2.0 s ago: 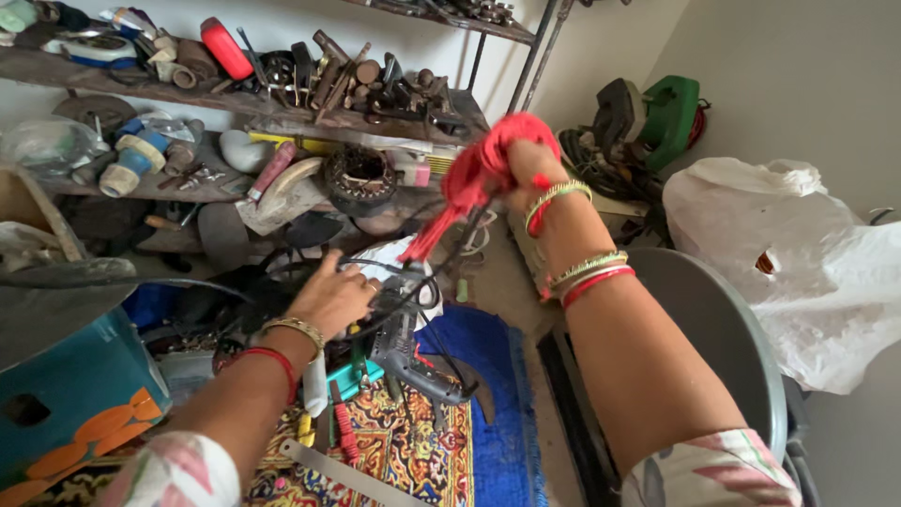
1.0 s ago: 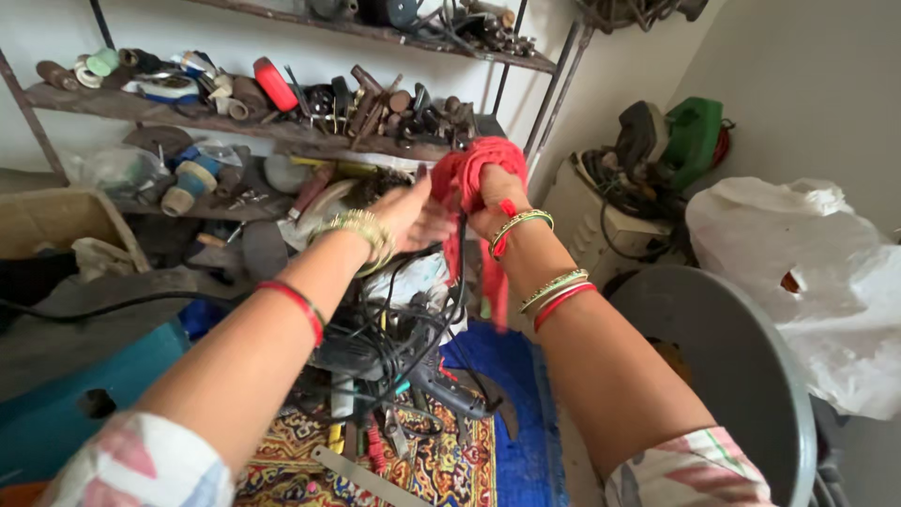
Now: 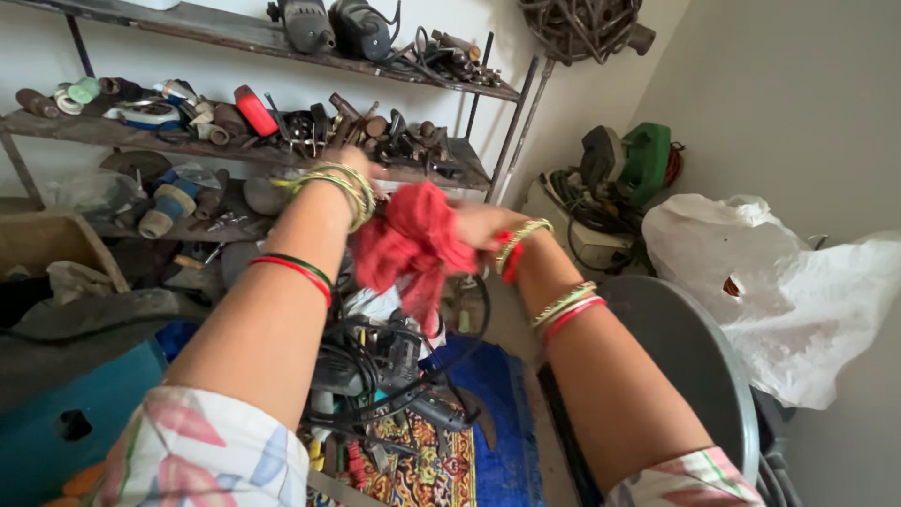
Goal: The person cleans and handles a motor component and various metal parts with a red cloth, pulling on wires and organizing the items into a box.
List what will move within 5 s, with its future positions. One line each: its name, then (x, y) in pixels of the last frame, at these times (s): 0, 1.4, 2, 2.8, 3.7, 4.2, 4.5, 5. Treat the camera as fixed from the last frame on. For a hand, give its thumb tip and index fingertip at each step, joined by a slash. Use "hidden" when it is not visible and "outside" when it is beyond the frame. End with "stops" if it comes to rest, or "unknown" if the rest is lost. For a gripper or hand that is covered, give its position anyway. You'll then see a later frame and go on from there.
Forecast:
red cloth: (415, 239) (485, 169) (503, 177) (403, 184) (263, 225) (86, 262) (75, 249) (93, 262)
black power cable with plug: (481, 313) (252, 265) (247, 209) (318, 172) (52, 63) outside outside outside
left hand: (384, 161)/(408, 188) (454, 190)/(451, 211) (418, 177)/(417, 185) (280, 170)/(265, 164) outside outside outside outside
right hand: (430, 235)/(416, 222) (474, 163)/(473, 152) (476, 157)/(477, 148) (379, 164)/(371, 158) (258, 176)/(248, 163) (46, 243)/(34, 250) (37, 233)/(26, 236) (53, 247)/(49, 250)

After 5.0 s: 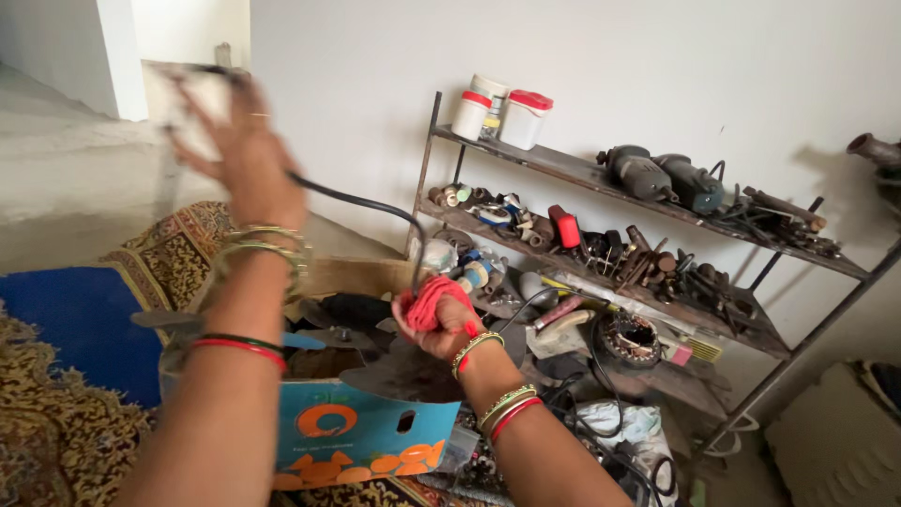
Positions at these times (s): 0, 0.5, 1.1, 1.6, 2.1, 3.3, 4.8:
red cloth: (434, 300) (449, 293) (435, 275) (404, 285) (402, 288) (396, 291) (557, 248)
black power cable with plug: (331, 193) (442, 243) (309, 266) (321, 270) (306, 271) (282, 272) (451, 189)
thin blue-grey disc: (190, 325) (190, 325) (190, 325) (190, 325) (190, 325) (230, 335) (270, 276)
left hand: (266, 159)/(236, 68) (440, 206)/(440, 187) (440, 260)/(457, 202) (267, 279)/(249, 260) (274, 302)/(248, 284) (201, 335)/(187, 335) (251, 299)/(223, 290)
right hand: (420, 284)/(417, 285) (432, 276)/(416, 268) (405, 245)/(389, 242) (415, 259)/(399, 272) (415, 254)/(393, 266) (399, 257)/(372, 270) (588, 226)/(570, 209)

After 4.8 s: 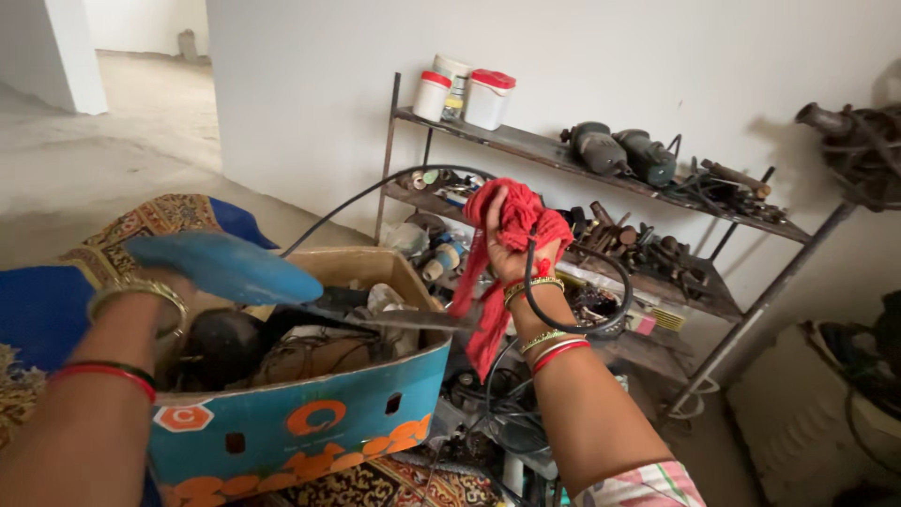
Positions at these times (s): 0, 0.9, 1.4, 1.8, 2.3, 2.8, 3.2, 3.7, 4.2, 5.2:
red cloth: (515, 225) (618, 203) (672, 331) (623, 346) (654, 349) (657, 357) (647, 297) (676, 262) (616, 260) (599, 278)
black power cable with plug: (408, 170) (530, 131) (603, 200) (667, 201) (648, 255) (630, 333) (598, 289) (736, 337) (741, 327) (731, 324)
thin blue-grey disc: (225, 266) (216, 331) hidden hidden hidden hidden hidden hidden hidden hidden
left hand: (209, 292)/(179, 283) (460, 220)/(440, 162) (558, 206)/(554, 209) (633, 176)/(636, 169) (558, 236)/(543, 222) (671, 306)/(651, 312) (600, 279)/(591, 287) (646, 272)/(633, 265) (610, 249)/(618, 260) (600, 242)/(618, 255)
right hand: (545, 202)/(527, 186) (658, 181)/(640, 155) (703, 306)/(702, 299) (631, 303)/(605, 321) (696, 301)/(673, 291) (684, 290)/(663, 289) (647, 268)/(631, 271) (655, 252)/(645, 258) (585, 280)/(591, 289) (582, 294)/(582, 287)

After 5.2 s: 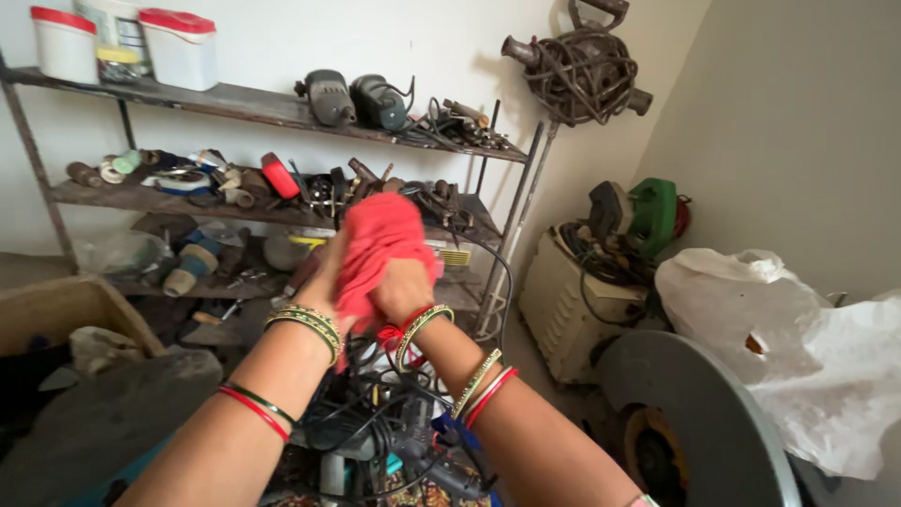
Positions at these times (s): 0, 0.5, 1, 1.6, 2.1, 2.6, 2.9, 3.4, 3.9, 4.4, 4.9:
red cloth: (380, 246) (424, 241) (418, 268) (381, 278) (415, 277) (384, 282) (411, 282) (398, 277) (426, 255) (394, 270) (405, 262)
black power cable with plug: (498, 261) (501, 262) (497, 255) (495, 258) (489, 255) (497, 259) (492, 253) (495, 257) (366, 255) (496, 254) (499, 265)
left hand: (353, 212)/(381, 221) (396, 187)/(397, 185) (395, 221)/(407, 229) (329, 210)/(341, 221) (373, 210)/(387, 218) (328, 191)/(350, 211) (403, 225)/(400, 220) (367, 225)/(377, 237) (368, 209)/(379, 219) (362, 217)/(361, 222) (333, 217)/(348, 219)
right hand: (367, 269)/(366, 260) (391, 223)/(394, 200) (391, 231)/(399, 217) (366, 282)/(366, 268) (400, 256)/(406, 253) (344, 278)/(349, 269) (365, 250)/(372, 242) (362, 261)/(372, 232) (389, 232)/(395, 211) (352, 246)/(355, 240) (360, 269)/(365, 247)

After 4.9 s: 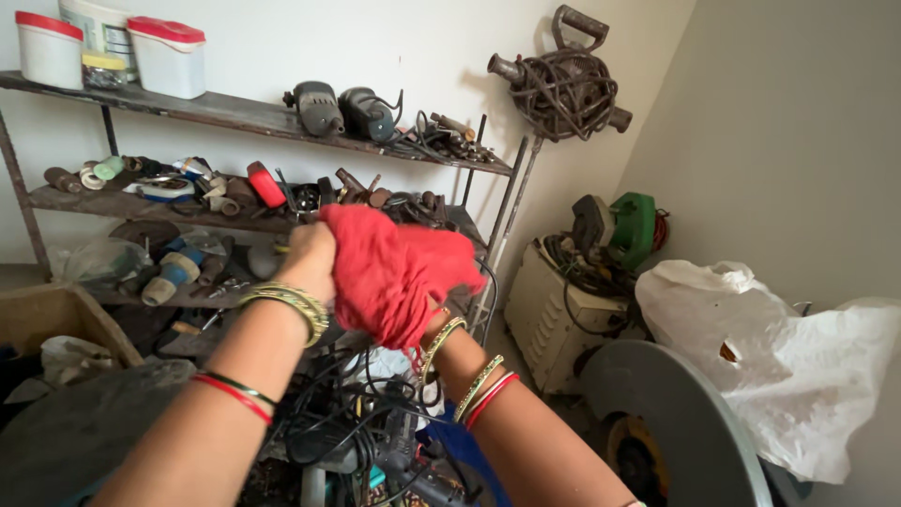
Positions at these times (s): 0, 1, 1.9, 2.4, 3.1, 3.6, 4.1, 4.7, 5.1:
red cloth: (394, 270) (410, 271) (426, 275) (431, 261) (426, 268) (433, 263) (409, 252) (410, 268) (424, 254)
black power cable with plug: (487, 273) (484, 262) (380, 244) (393, 231) (392, 230) (385, 218) (485, 265) (486, 273) (360, 249)
left hand: (322, 226)/(337, 228) (373, 210)/(395, 212) (394, 260)/(408, 233) (390, 252)/(385, 216) (399, 244)/(406, 224) (374, 219)/(383, 220) (357, 221)/(370, 222) (343, 187)/(344, 197) (369, 221)/(361, 220)
right hand: (349, 278)/(353, 255) (371, 249)/(373, 224) (375, 274)/(383, 248) (390, 235)/(398, 217) (390, 223)/(389, 209) (383, 229)/(386, 208) (363, 229)/(370, 220) (356, 252)/(354, 220) (393, 235)/(389, 214)

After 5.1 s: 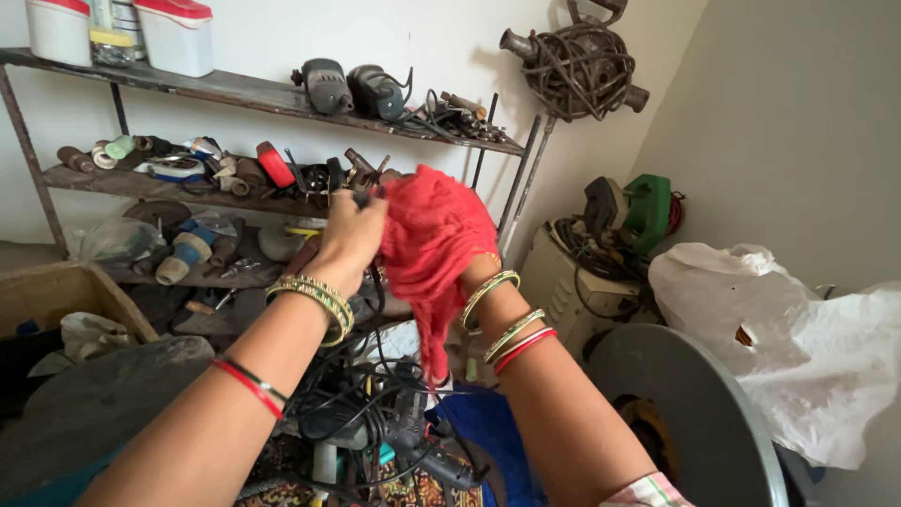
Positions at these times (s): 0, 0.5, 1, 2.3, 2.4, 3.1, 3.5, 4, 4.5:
red cloth: (434, 239) (474, 214) (409, 249) (393, 242) (391, 240) (387, 249) (388, 280) (393, 270) (373, 249)
black power cable with plug: (369, 232) (347, 255) (488, 244) (397, 305) (403, 306) (490, 257) (488, 254) (390, 238) (487, 248)
left hand: (379, 204)/(371, 204) (339, 219)/(349, 220) (369, 195)/(395, 201) (335, 248)/(338, 260) (357, 228)/(380, 268) (372, 223)/(381, 234) (373, 246)/(364, 261) (381, 226)/(358, 248) (369, 205)/(383, 219)
right hand: (402, 220)/(399, 198) (423, 208)/(438, 181) (357, 225)/(362, 210) (417, 179)/(403, 190) (413, 185)/(408, 197) (399, 194)/(392, 198) (391, 201)/(399, 216) (400, 213)/(386, 214) (381, 202)/(367, 216)

